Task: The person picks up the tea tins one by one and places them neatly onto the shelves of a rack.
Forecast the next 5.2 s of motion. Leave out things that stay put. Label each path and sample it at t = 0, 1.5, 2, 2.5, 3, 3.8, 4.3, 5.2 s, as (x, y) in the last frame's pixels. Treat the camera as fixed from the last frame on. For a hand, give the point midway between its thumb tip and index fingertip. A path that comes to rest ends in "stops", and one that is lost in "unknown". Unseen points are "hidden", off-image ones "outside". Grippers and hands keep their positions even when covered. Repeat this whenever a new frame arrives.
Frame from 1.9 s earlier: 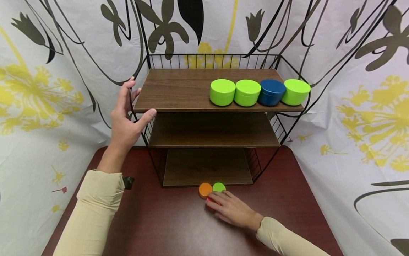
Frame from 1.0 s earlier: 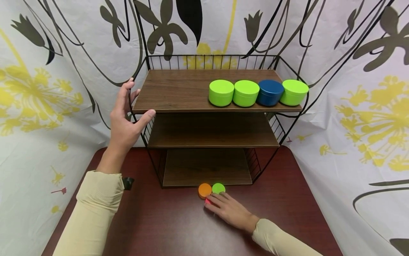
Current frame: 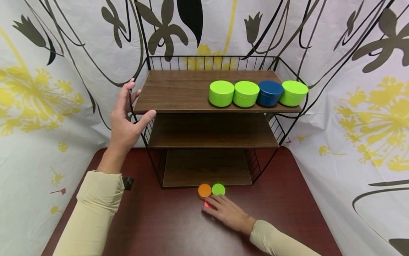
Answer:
red tea tin: (211, 206) (202, 210) (199, 198) (200, 183) (199, 169) (197, 141) (198, 120) (198, 97)
right hand: (211, 212) (204, 214) (203, 199) (204, 188) (200, 175) (196, 146) (197, 126) (196, 100)

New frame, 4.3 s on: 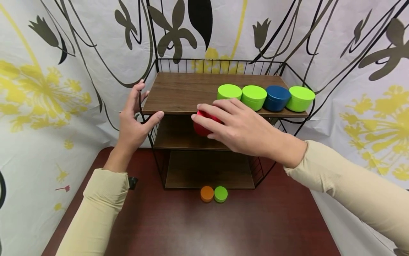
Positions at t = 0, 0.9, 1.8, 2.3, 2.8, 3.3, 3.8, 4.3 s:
red tea tin: (206, 122) (207, 100) (206, 97) stops
right hand: (205, 128) (204, 102) (203, 97) (206, 99) (210, 120) (210, 146) (212, 166) (211, 185)

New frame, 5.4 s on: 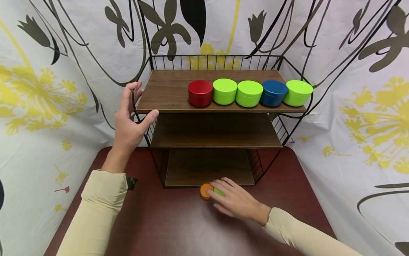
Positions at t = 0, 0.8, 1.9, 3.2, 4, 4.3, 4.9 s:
lime green tea tin: (220, 191) (220, 191) (220, 191) (220, 194) (218, 197) (216, 198) (212, 195)

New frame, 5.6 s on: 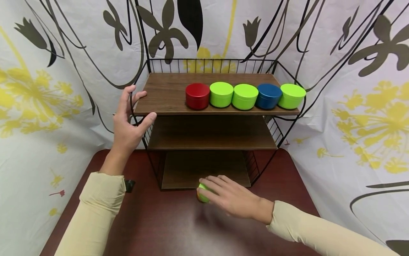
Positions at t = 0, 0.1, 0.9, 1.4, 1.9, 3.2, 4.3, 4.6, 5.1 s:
lime green tea tin: (206, 192) (205, 190) (200, 172) (194, 156) (186, 134) (172, 97) stops
right hand: (208, 195) (209, 193) (202, 176) (194, 162) (185, 138) (169, 97) (169, 95) (167, 93) (173, 110)

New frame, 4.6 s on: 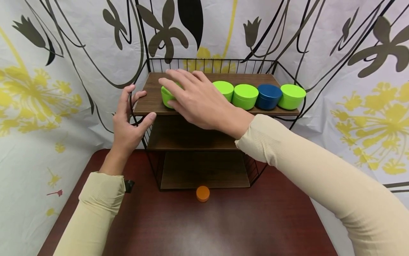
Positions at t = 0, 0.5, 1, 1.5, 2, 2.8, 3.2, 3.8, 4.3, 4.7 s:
right hand: (167, 93) (173, 110) (182, 134) (185, 162) (194, 173) (202, 184) (204, 189) (206, 191) (204, 193) (203, 193)

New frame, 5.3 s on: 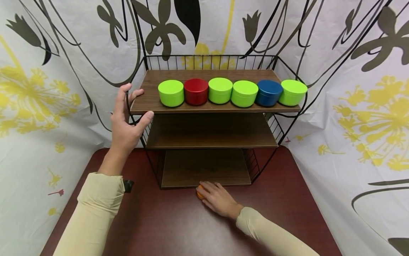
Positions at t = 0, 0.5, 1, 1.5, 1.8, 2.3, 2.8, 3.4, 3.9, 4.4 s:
orange tea tin: (203, 192) (202, 192) (201, 193) (197, 193) (193, 192) (190, 189) (185, 184) (178, 175) (165, 161) (150, 136)
right hand: (203, 195) (203, 195) (202, 196) (196, 196) (193, 194) (191, 192) (186, 187) (179, 177) (168, 164) (152, 140)

